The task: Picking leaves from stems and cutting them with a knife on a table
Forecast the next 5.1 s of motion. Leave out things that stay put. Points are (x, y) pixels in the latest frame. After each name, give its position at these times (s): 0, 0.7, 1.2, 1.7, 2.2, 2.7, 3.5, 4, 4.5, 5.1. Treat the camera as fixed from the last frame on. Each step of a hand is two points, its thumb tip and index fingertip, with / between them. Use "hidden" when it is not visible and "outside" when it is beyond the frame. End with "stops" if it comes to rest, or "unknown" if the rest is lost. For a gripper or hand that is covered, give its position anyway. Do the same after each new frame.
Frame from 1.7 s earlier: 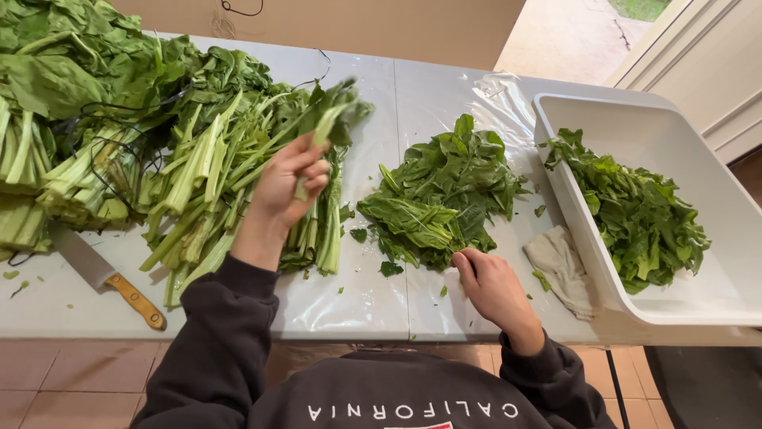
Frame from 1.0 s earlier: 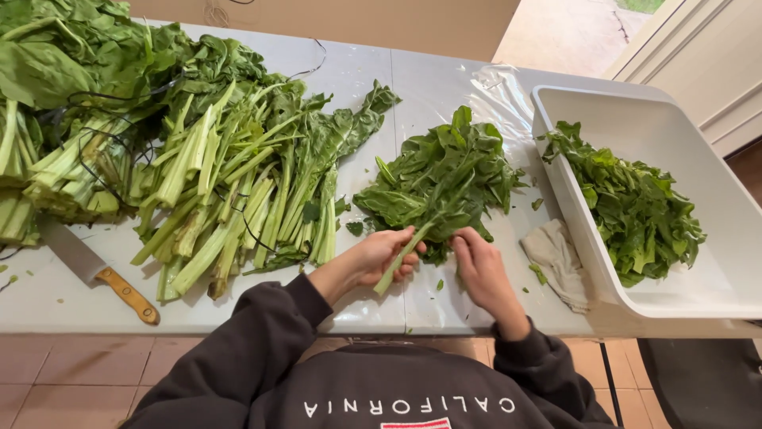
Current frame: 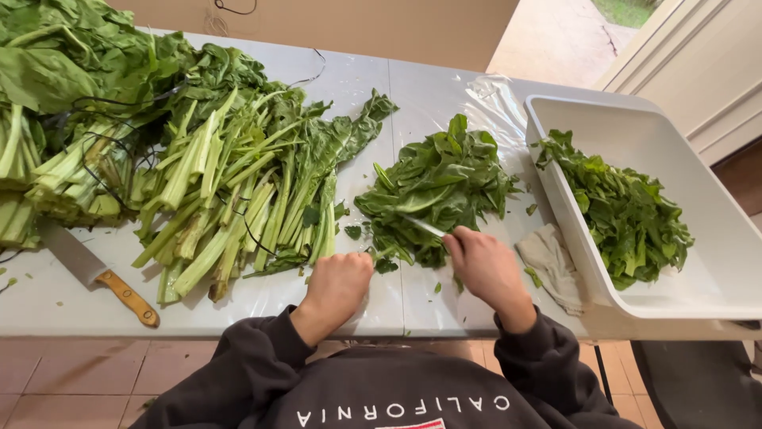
small dark-handled knife: (433, 231) (449, 273) (426, 244) (405, 257) (410, 228) (413, 207) (452, 236) (458, 212) (465, 183) (491, 166)
thin chard stalk with smooth leaf: hidden hidden (302, 192) (306, 190) (391, 194) (404, 231) (316, 204) hidden hidden hidden
pale chard stalk with broad leaf: (327, 203) (327, 203) (327, 203) (327, 203) (327, 203) (327, 203) (327, 203) (327, 203) (326, 193) (297, 137)
left hand: (356, 270)/(358, 275) (288, 196)/(265, 160) (308, 226)/(305, 234) (320, 226)/(313, 225) (371, 206)/(388, 212) (393, 242)/(393, 252) (316, 220)/(323, 228) (245, 173)/(216, 117) (329, 231)/(319, 229) (276, 170)/(293, 164)
right hand: (443, 238)/(457, 255) (464, 274)/(479, 290) (441, 266)/(437, 271) (420, 272)/(426, 298) (471, 241)/(448, 250) (435, 232)/(435, 241) (455, 244)/(464, 253) (458, 245)/(468, 265) (485, 199)/(486, 189) (507, 177)/(510, 171)

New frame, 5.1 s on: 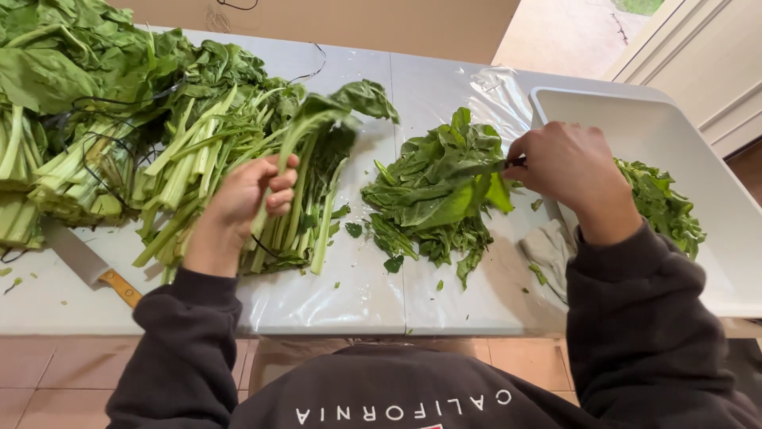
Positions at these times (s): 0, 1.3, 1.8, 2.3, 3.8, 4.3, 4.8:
small dark-handled knife: (494, 166) (503, 211) (463, 202) hidden (470, 181) (457, 243) (448, 246)
pale chard stalk with broad leaf: (292, 141) (394, 239) (395, 237) (377, 260) hidden hidden hidden
large veined chard leaf: hidden hidden hidden (454, 225) (430, 195) (432, 205) (440, 184)
left hand: (274, 172)/(291, 165) (387, 253)/(386, 266) (376, 266)/(378, 285) (362, 279)/(354, 284) (418, 219)/(404, 181) (425, 210)/(433, 193) (426, 210)/(436, 189)
right hand: (510, 177)/(513, 170) (531, 246)/(526, 232) (477, 222)/(478, 222) (449, 254)/(457, 258) (464, 196)/(467, 183) (476, 275)/(460, 246) (465, 270)/(451, 245)

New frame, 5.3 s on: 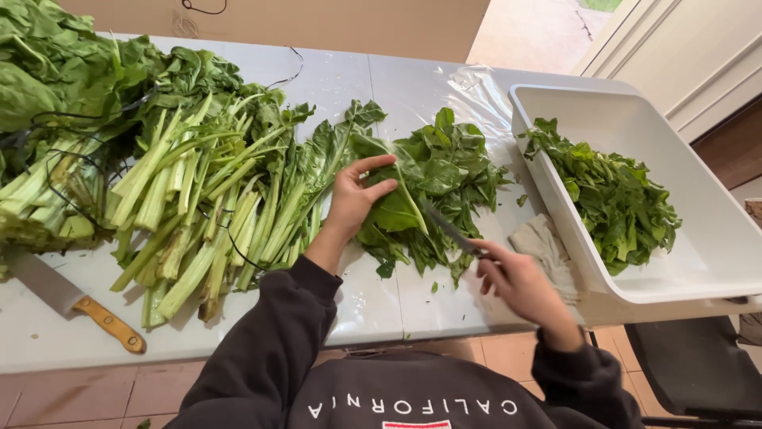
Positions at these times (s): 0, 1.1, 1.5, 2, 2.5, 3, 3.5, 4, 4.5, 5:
small dark-handled knife: (460, 240) (415, 246) (414, 248) (418, 254) (452, 243) (410, 219) (459, 238) (413, 311) (440, 258) (430, 177)
large veined chard leaf: (391, 191) (404, 195) (411, 187) (396, 200) (392, 199) (399, 210) (416, 212) (383, 218) (395, 241) (397, 231)
left hand: (401, 188)/(391, 158) (398, 212)/(400, 193) (388, 216)/(393, 199) (396, 226)/(413, 229) (402, 229)/(407, 227) (400, 217)/(414, 210) (417, 221)/(420, 236) (383, 239)/(379, 243) (348, 273)/(367, 281) (201, 174)/(193, 151)
right hand: (486, 266)/(472, 244) (429, 288)/(420, 254) (428, 286)/(418, 252) (435, 291)/(422, 258) (468, 269)/(459, 254) (411, 250)/(419, 239) (423, 252)/(441, 253) (408, 298)/(408, 312) (440, 220)/(440, 255) (459, 147)/(430, 194)

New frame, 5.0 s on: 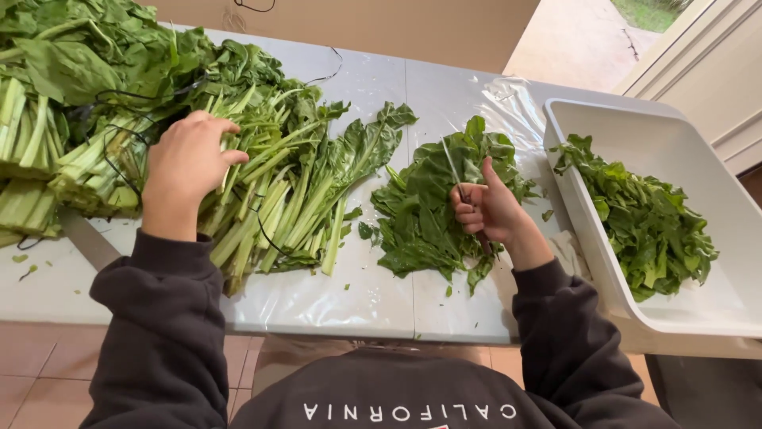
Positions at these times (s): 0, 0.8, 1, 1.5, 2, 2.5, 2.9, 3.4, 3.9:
small dark-handled knife: (458, 182) (432, 267) (455, 257) (408, 244) (410, 251) (472, 240) (511, 265) (499, 275) (439, 243)
short chard stalk with leaf: hidden (325, 166) (356, 143) (416, 236) (406, 243) hidden hidden hidden hidden
chard stalk with light green leaf: hidden hidden hidden hidden hidden hidden hidden (303, 201) (388, 204)
left hand: (241, 158)/(236, 135) (316, 194)/(305, 186) (346, 181)/(339, 166) (401, 244)/(401, 259) (386, 264)/(375, 268) (293, 241)/(291, 258) (244, 156)/(214, 116) (313, 240)/(295, 241) (373, 222)/(377, 219)
right hand: (490, 156)/(457, 200) (446, 287)/(438, 267) (463, 269)/(451, 257) (429, 264)/(423, 256) (422, 265)/(426, 270) (472, 246)/(476, 256) (529, 278)/(533, 293) (516, 288)/(519, 287) (457, 260)/(436, 261)

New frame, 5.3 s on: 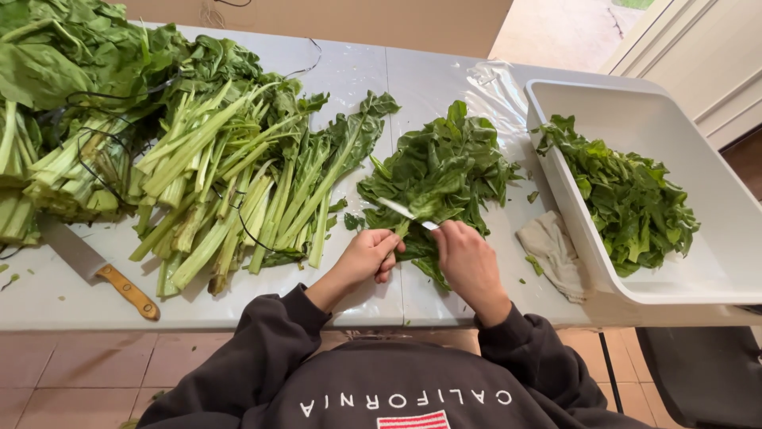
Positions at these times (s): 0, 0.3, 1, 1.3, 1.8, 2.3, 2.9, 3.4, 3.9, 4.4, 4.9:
small dark-handled knife: (419, 220) (411, 228) (429, 228) (437, 224) (398, 231) (432, 214) (454, 177) (488, 153) (435, 129) (432, 167) (440, 182)
long thick chard stalk: (320, 191) (320, 191) (320, 191) (320, 180) (371, 217) (380, 209) (347, 130) (403, 83) (423, 86) (391, 96) (356, 117)
left hand: (397, 236)/(402, 251) (397, 247)/(399, 262) (308, 174)/(296, 174) (315, 204)/(307, 196) (365, 230)/(370, 243) (378, 226)/(374, 244) (370, 139)/(369, 164) (418, 79)/(407, 51) (445, 76)/(431, 79) (409, 92)/(384, 90) (377, 119)/(351, 123)
right hand: (433, 231)/(444, 241) (432, 237)/(437, 251) (446, 228)/(430, 244) (447, 243)/(443, 238) (413, 247)/(404, 251) (445, 227)/(436, 237) (465, 186)/(462, 211) (493, 189)/(492, 163) (496, 181)/(453, 139) (495, 200)/(437, 173) (494, 198)/(446, 181)

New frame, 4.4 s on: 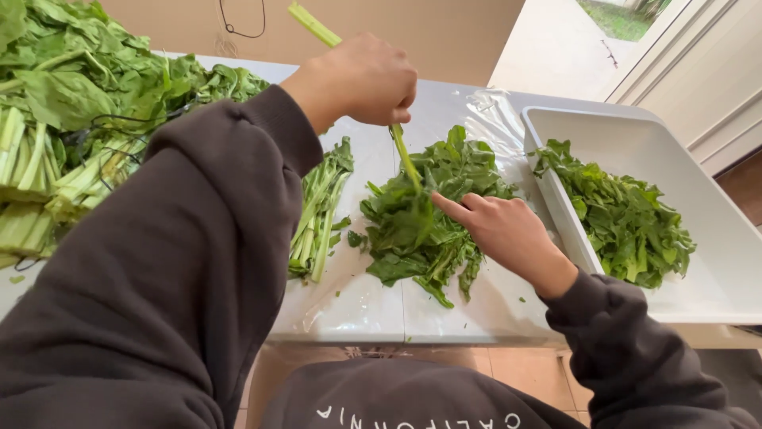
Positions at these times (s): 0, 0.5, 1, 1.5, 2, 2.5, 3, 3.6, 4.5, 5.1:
small dark-handled knife: (430, 186) (439, 201) (498, 247) (502, 221) (417, 213) (450, 210) (433, 269) (423, 247) (396, 230) (410, 249)
long thick chard stalk: (391, 119) (358, 139) (365, 264) (363, 253) (355, 284) (195, 168) (197, 140) stops
slender chard stalk: hidden hidden (329, 213) (329, 213) (329, 213) (329, 213) (329, 213) (323, 184) (395, 226) (379, 245)
left hand: (408, 116)/(385, 114) (379, 140)/(354, 144) (324, 272)/(336, 283) (351, 265)/(354, 278) (341, 298)/(338, 308) (202, 158)/(201, 143) (283, 195)/(264, 172) (322, 189)/(323, 197) (380, 242)/(390, 244) (358, 262)/(365, 259)
right hand: (491, 218)/(435, 191) (491, 216)/(444, 200) (522, 263)/(500, 249) (525, 237)/(513, 227) (427, 217)/(423, 219) (467, 220)/(460, 216) (445, 274)/(435, 265) (439, 260)/(431, 247) (413, 246)/(410, 236) (416, 254)/(413, 253)

